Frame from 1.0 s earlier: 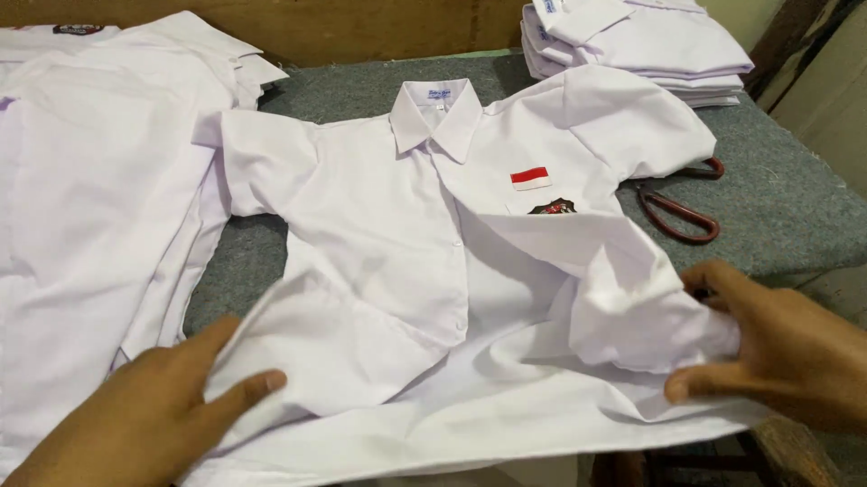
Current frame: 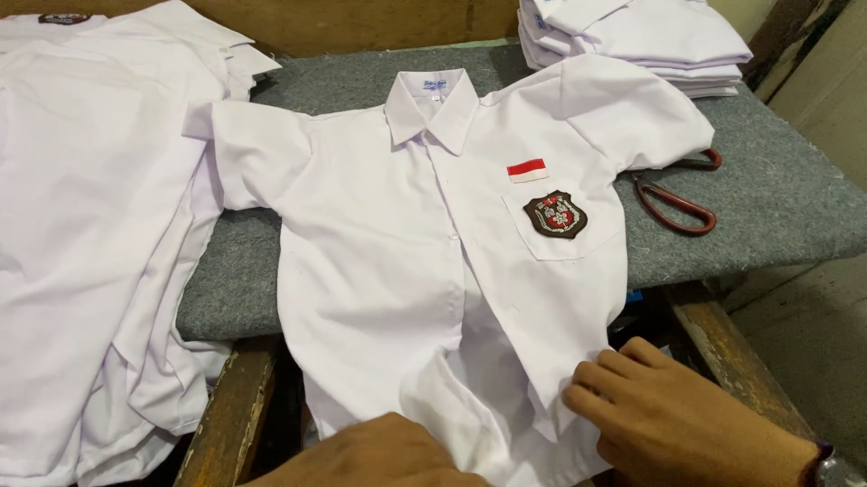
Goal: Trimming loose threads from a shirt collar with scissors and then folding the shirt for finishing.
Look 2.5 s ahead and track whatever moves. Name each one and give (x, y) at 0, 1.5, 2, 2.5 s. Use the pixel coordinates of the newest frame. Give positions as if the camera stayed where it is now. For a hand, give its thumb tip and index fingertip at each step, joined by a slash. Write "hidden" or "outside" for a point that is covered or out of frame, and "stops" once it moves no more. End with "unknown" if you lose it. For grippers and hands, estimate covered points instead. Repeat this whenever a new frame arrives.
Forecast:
left hand: outside/(483, 480) (503, 456)/(482, 467) unknown
right hand: (604, 429)/(579, 410) (435, 130)/(429, 107) (421, 89)/(432, 83) (555, 97)/(560, 105)

